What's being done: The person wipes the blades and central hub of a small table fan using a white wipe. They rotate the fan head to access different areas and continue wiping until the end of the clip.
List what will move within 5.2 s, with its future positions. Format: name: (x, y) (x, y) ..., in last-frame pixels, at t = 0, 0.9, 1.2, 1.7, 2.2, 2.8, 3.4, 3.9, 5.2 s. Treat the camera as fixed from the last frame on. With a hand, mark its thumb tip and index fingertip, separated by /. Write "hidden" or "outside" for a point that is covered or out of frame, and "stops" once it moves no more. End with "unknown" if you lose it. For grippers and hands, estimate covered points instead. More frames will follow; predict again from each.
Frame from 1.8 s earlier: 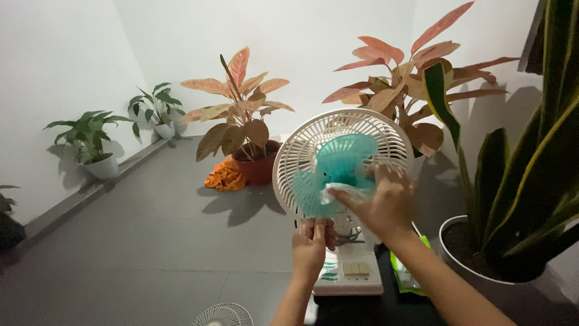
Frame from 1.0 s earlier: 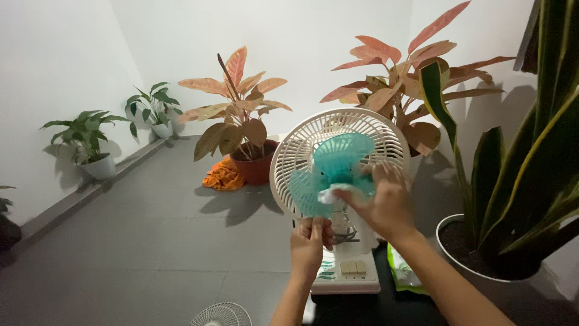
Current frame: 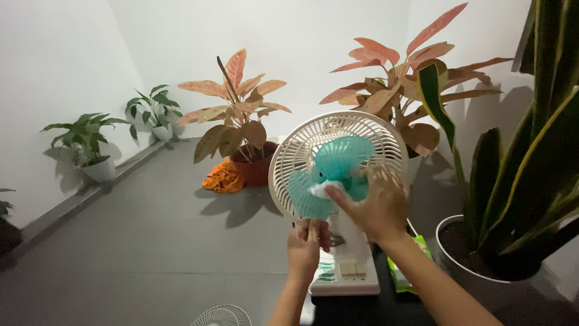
white wet wipe: (326, 189) (350, 171) (381, 190) (364, 264) (363, 263) (412, 244) (334, 174) (331, 173) (343, 190)
left hand: (316, 218)/(326, 227) (315, 218)/(324, 227) (296, 222)/(310, 221) (352, 257)/(350, 245) (353, 249)/(349, 238) (355, 216)/(345, 153) (327, 213)/(318, 174) stops
right hand: (327, 189)/(368, 170) (357, 176)/(364, 176) (395, 183)/(387, 183) (377, 226)/(365, 223) (366, 247)/(363, 232) (410, 216)/(421, 208) (338, 164)/(340, 153) (328, 162)/(329, 152) (352, 181)/(339, 172)

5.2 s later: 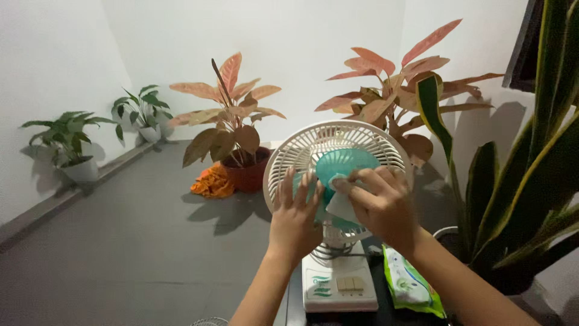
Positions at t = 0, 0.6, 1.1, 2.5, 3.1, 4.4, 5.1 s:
white wet wipe: (341, 201) (350, 198) (352, 193) (353, 194) (356, 194) (356, 190) (359, 182)
right hand: (350, 192)/(338, 183) (348, 178)/(343, 172) (352, 170)/(345, 165) (362, 179)/(353, 165) (369, 183)/(359, 163) (375, 182)/(358, 164) (376, 166)/(375, 151)

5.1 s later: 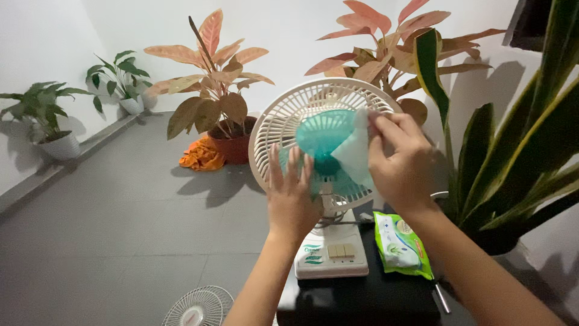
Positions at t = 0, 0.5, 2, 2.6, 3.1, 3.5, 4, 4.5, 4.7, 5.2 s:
white wet wipe: (355, 150) (362, 165) (363, 167) (361, 171) (352, 170) (307, 140) (357, 160) (363, 175) (363, 178) (370, 185)
right hand: (375, 132)/(373, 115) (373, 122)/(369, 109) (378, 132)/(371, 121) (377, 139)/(376, 132) (353, 128)/(345, 110) (318, 146)/(306, 127) (372, 124)/(365, 114) (379, 131)/(378, 121) (378, 133)/(379, 126) (385, 154)/(387, 149)

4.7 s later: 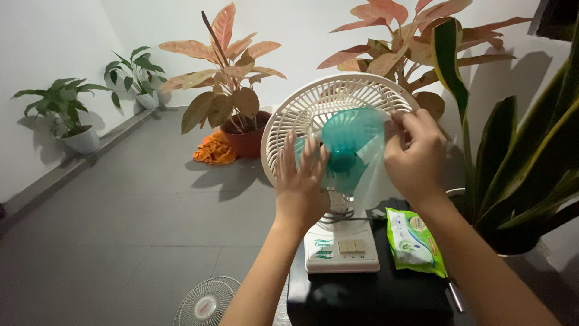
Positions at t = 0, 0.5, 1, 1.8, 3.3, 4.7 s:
white wet wipe: (373, 170) (380, 178) (402, 235) (374, 215) (407, 189) (360, 161)
left hand: (315, 189)/(324, 149) (314, 184)/(324, 148) (324, 203)/(309, 180) (334, 189)/(333, 186) stops
right hand: (390, 124)/(391, 117) (396, 146)/(399, 141) (420, 208)/(415, 198) (386, 193)/(385, 188) (443, 192)/(423, 179) (360, 168)/(363, 156)

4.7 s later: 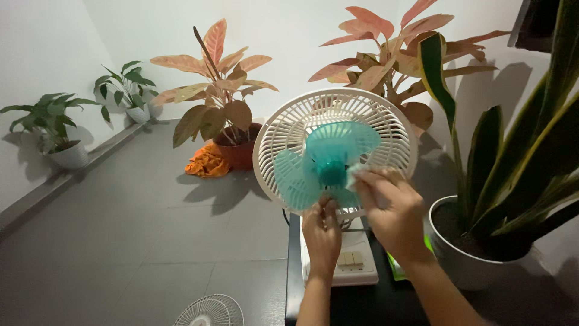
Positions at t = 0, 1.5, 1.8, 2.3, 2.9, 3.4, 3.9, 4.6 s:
white wet wipe: (356, 176) (349, 178) (361, 180) (348, 179) (354, 181) (370, 185) (353, 180) (356, 176)
right hand: (356, 183)/(359, 171) (351, 186)/(349, 174) (366, 186)/(366, 178) (354, 183)/(353, 174) (356, 181)/(356, 173) (374, 190)/(377, 183) (360, 184)/(359, 172) (366, 183)/(363, 174)

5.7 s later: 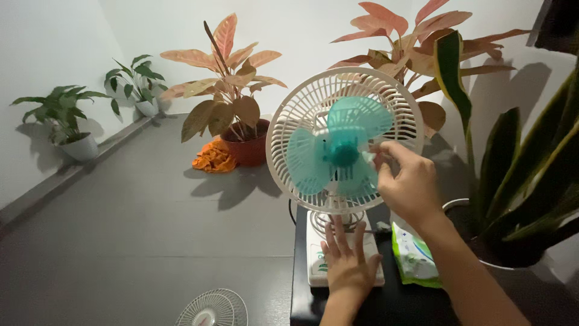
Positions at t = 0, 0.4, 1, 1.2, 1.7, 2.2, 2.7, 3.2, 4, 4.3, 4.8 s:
white wet wipe: (370, 154) (369, 148) (370, 149) (366, 147) (361, 155) (362, 153) (385, 157) (364, 142) (364, 138) (370, 139) (390, 151)
left hand: (380, 259)/(360, 222) (381, 262)/(362, 224) (337, 189)/(327, 179) (344, 193)/(336, 187) (346, 178)/(343, 183) (350, 179)/(346, 189) (349, 178)/(346, 192) (357, 196)/(353, 202) (347, 123)/(358, 82) (348, 120)/(350, 87) (346, 120)/(354, 88)
right hand: (383, 163)/(374, 148) (375, 145)/(374, 137) (385, 157)/(372, 141) (381, 156)/(368, 142) (368, 161)/(364, 150) (368, 158)/(367, 150) (393, 159)/(392, 149) (376, 148)/(364, 134) (371, 147)/(367, 138) (375, 140)/(374, 132) (394, 136)/(387, 129)

